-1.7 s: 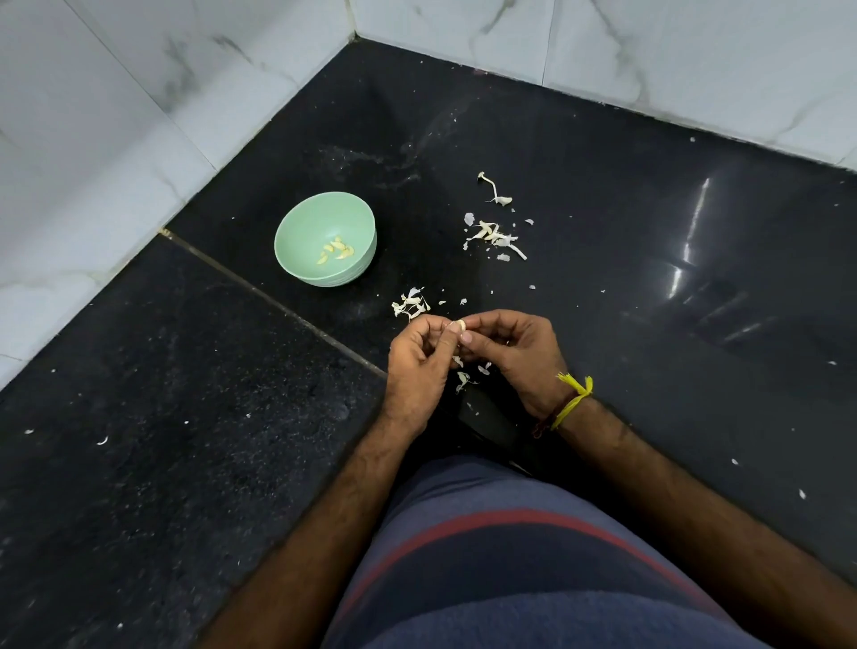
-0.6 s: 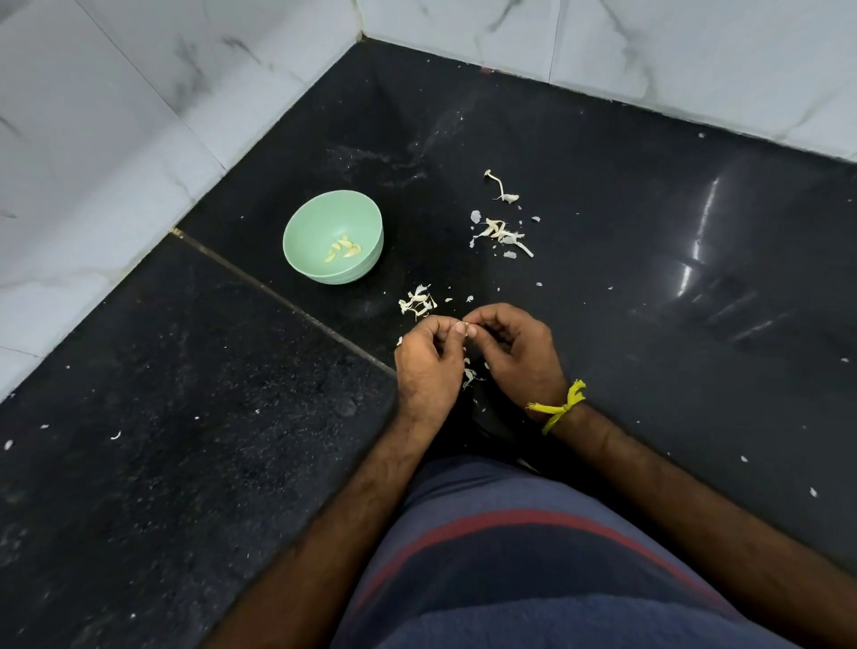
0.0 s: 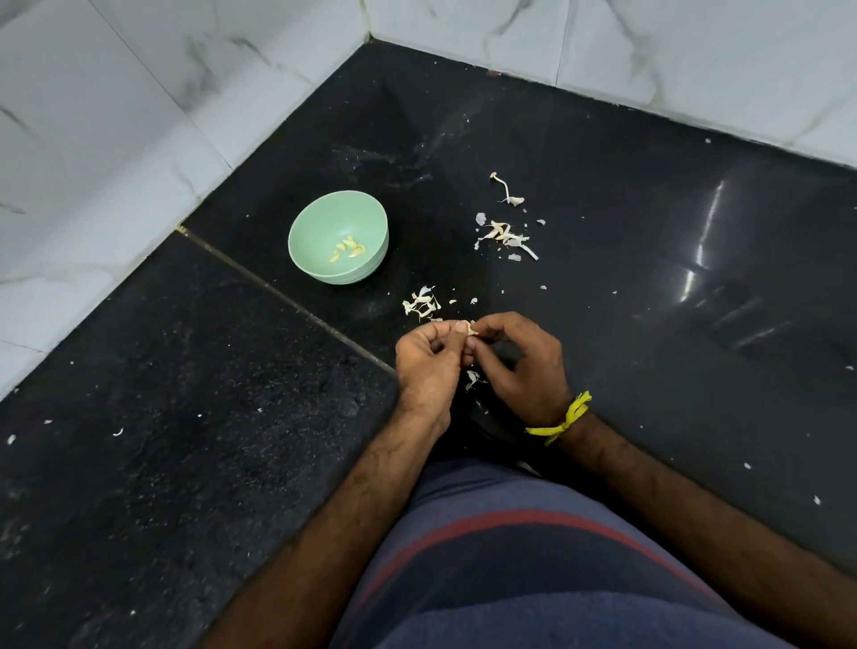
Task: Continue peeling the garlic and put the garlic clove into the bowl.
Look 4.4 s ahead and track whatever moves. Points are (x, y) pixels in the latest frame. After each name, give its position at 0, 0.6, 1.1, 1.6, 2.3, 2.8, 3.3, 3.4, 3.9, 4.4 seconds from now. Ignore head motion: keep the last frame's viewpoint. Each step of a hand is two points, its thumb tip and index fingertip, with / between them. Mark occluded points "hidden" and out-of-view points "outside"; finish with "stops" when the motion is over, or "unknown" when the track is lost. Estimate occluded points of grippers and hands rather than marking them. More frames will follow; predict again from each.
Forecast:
small garlic clove: (470, 328) (485, 321) (465, 289) hidden hidden hidden hidden hidden hidden hidden
left hand: (460, 327)/(471, 332) (475, 329)/(477, 329) (419, 331)/(430, 331) (414, 323)/(421, 327) (429, 312)/(430, 317) (468, 309)/(446, 296) (464, 307)/(444, 298) (464, 307)/(445, 299) (456, 304)/(446, 299) (440, 315)/(445, 302)
right hand: (476, 338)/(476, 328) (489, 330)/(484, 326) (471, 295)/(469, 288) (371, 218)/(347, 213) (506, 258)/(505, 260) (537, 211)/(533, 206) (496, 226)/(494, 228) (499, 227)/(498, 227) (507, 194)/(509, 207) (494, 280)/(499, 278)

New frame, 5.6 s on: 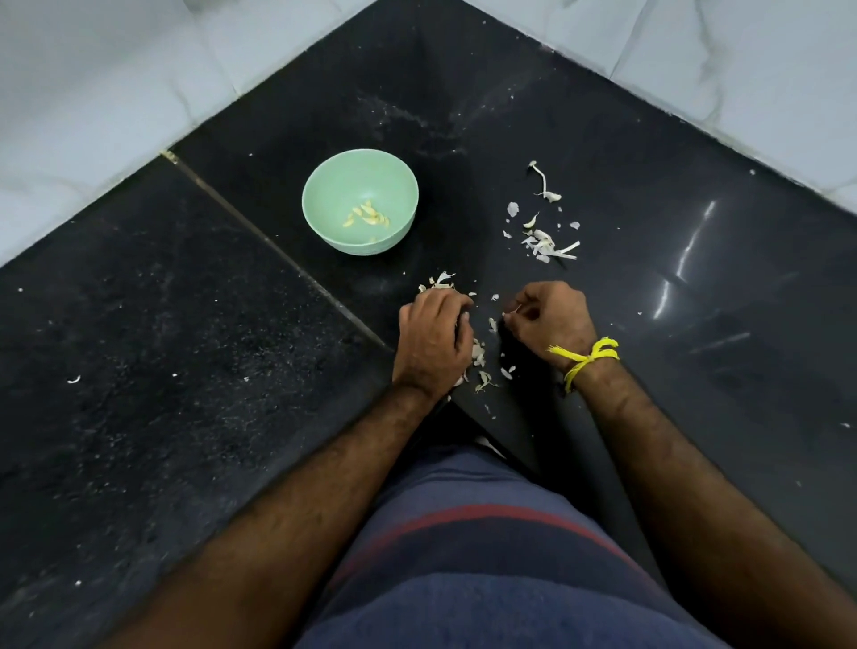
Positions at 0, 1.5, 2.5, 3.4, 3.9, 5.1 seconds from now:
left hand: (461, 319)/(465, 307) (460, 329)/(467, 316) (501, 313)/(503, 319) (495, 296)/(497, 311) (492, 302)/(488, 313) (498, 320)/(495, 320)

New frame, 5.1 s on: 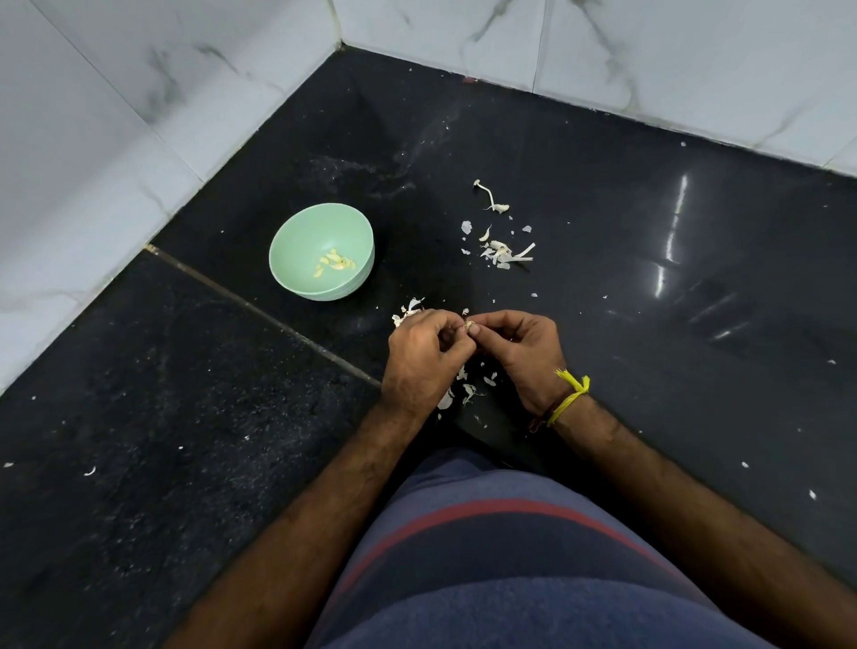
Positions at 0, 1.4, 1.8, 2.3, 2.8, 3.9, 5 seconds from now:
left hand: (464, 332)/(462, 333) (467, 331)/(460, 337) (469, 326)/(464, 345) (470, 328)/(478, 343) (459, 330)/(470, 340) (409, 317)/(414, 326) (433, 307)/(431, 312)
right hand: (471, 329)/(469, 323) (468, 331)/(463, 323) (468, 326)/(462, 323) (466, 323)/(467, 321) (483, 323)/(477, 316) (337, 219)/(341, 226) (500, 240)/(496, 243)

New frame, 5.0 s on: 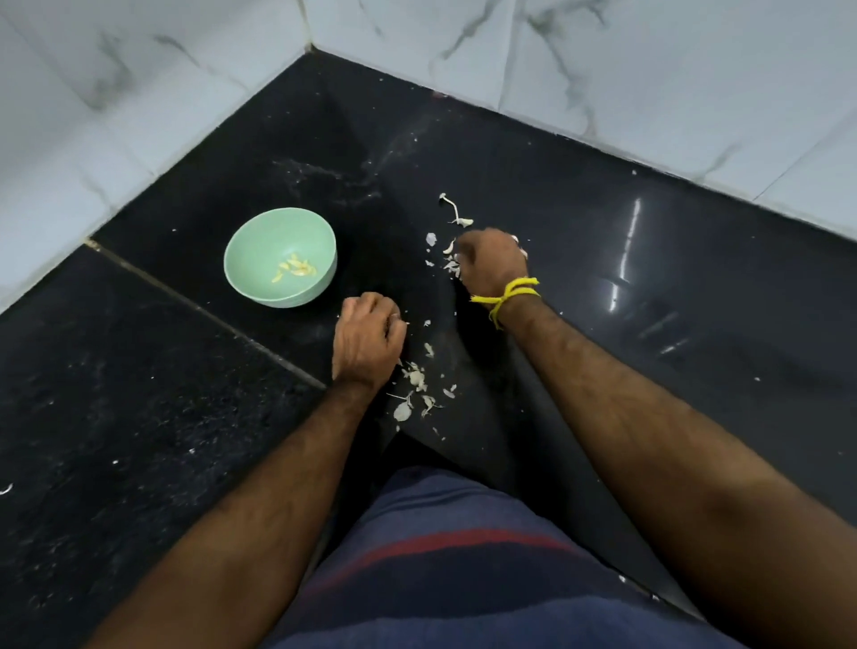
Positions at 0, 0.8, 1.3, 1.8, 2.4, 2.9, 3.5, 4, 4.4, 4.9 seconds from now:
pale garlic clove: (450, 248) (438, 275) (447, 347) (445, 347) (446, 349) (454, 331) (439, 332) (438, 332) (437, 334) (428, 325)
left hand: (395, 317)/(394, 322) (393, 305)/(386, 315) (402, 312)/(395, 319) (409, 334)/(407, 336) (400, 341)/(412, 334) (425, 329)/(430, 312) (427, 334)/(436, 327) (426, 330)/(431, 336) (425, 336)/(431, 334) (420, 326)/(429, 332)
right hand: (463, 253)/(459, 256) (442, 274)/(439, 278) (451, 347)/(448, 345) (452, 346)/(448, 344) (450, 347)/(446, 347) (458, 329)/(456, 331) (444, 337)/(446, 328) (442, 327)/(443, 323) (438, 329)/(437, 328) (433, 322)/(427, 322)

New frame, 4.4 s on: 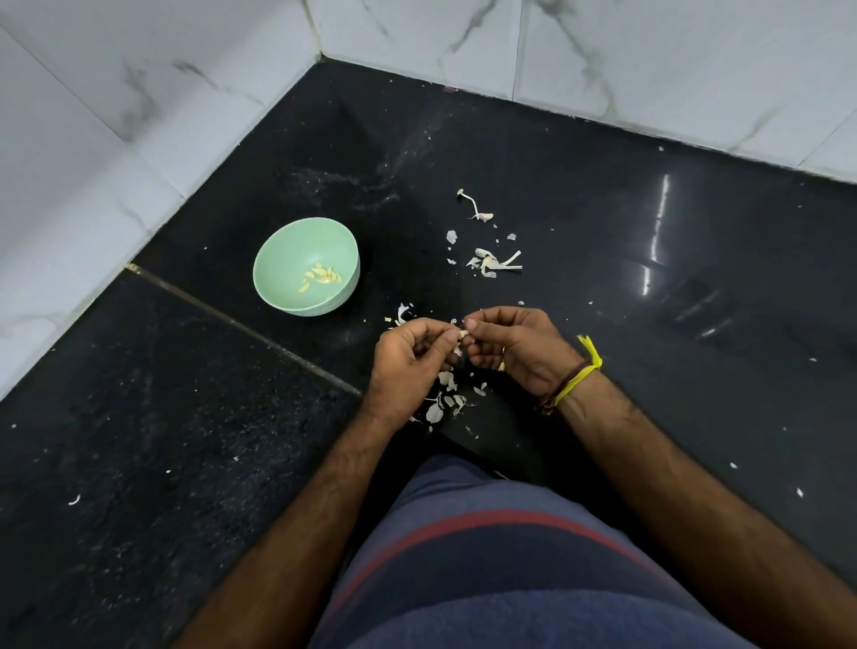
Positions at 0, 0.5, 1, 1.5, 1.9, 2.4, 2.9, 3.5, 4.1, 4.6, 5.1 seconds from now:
pale garlic clove: (463, 333) (454, 325) (461, 316) (459, 319) (454, 324) (466, 310) (453, 314) (456, 299) (463, 292) (455, 304) (455, 305)
left hand: (451, 336)/(458, 333) (446, 326)/(456, 331) (454, 335)/(459, 331) (450, 332)/(458, 329) (454, 332)/(461, 332) (451, 335)/(457, 336) (318, 275)/(319, 271) (370, 275)/(380, 281) (450, 304)/(450, 297) (453, 311)/(452, 307) (449, 311)/(453, 312)
right hand: (464, 328)/(463, 327) (459, 322)/(453, 322) (461, 322)/(459, 322) (458, 327)/(463, 320) (460, 327)/(459, 318) (466, 316)/(472, 308) (453, 320)/(459, 311) (456, 305)/(462, 297) (468, 302)/(465, 297) (461, 313)/(460, 311) (461, 311)/(456, 313)

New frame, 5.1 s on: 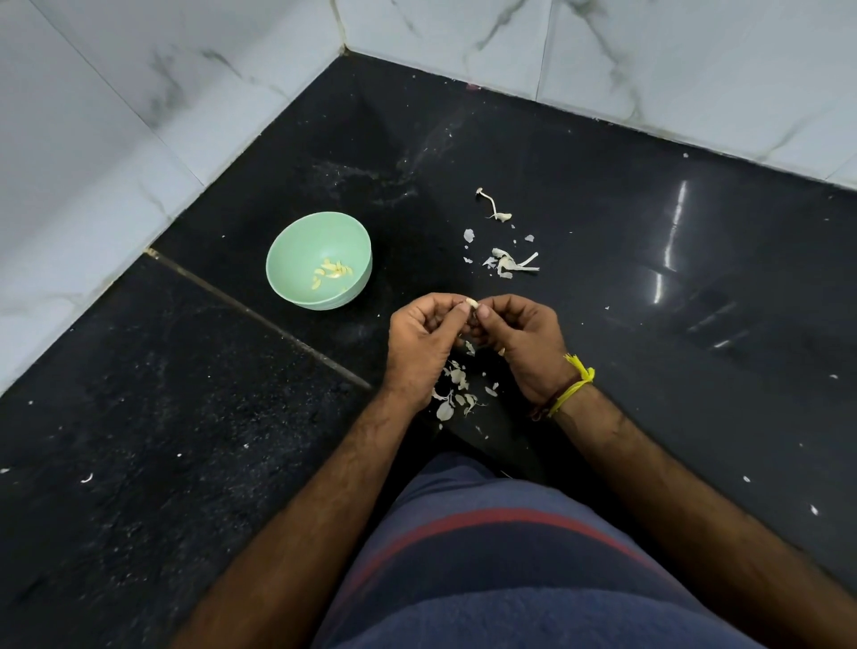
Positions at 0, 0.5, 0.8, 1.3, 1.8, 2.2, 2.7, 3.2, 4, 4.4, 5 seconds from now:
pale garlic clove: (471, 304) (471, 302) (472, 301) (477, 306) (472, 304) (473, 307) (471, 312) (473, 320) (465, 311) (466, 319) (471, 322)
left hand: (465, 310)/(469, 311) (464, 307)/(467, 307) (466, 308)/(466, 306) (472, 312)/(475, 312) (468, 311)/(468, 310) (472, 318)/(473, 315) (471, 321)/(468, 318) (470, 326)/(471, 333) (463, 321)/(461, 317) (461, 324)/(463, 321) (475, 326)/(468, 328)
right hand: (477, 310)/(472, 312) (475, 313)/(469, 316) (473, 312)/(468, 317) (478, 320)/(471, 325) (473, 316)/(476, 319) (476, 316)/(474, 308) (475, 321)/(474, 314) (478, 334)/(474, 324) (473, 321)/(469, 310) (469, 330)/(470, 318) (475, 330)/(471, 316)

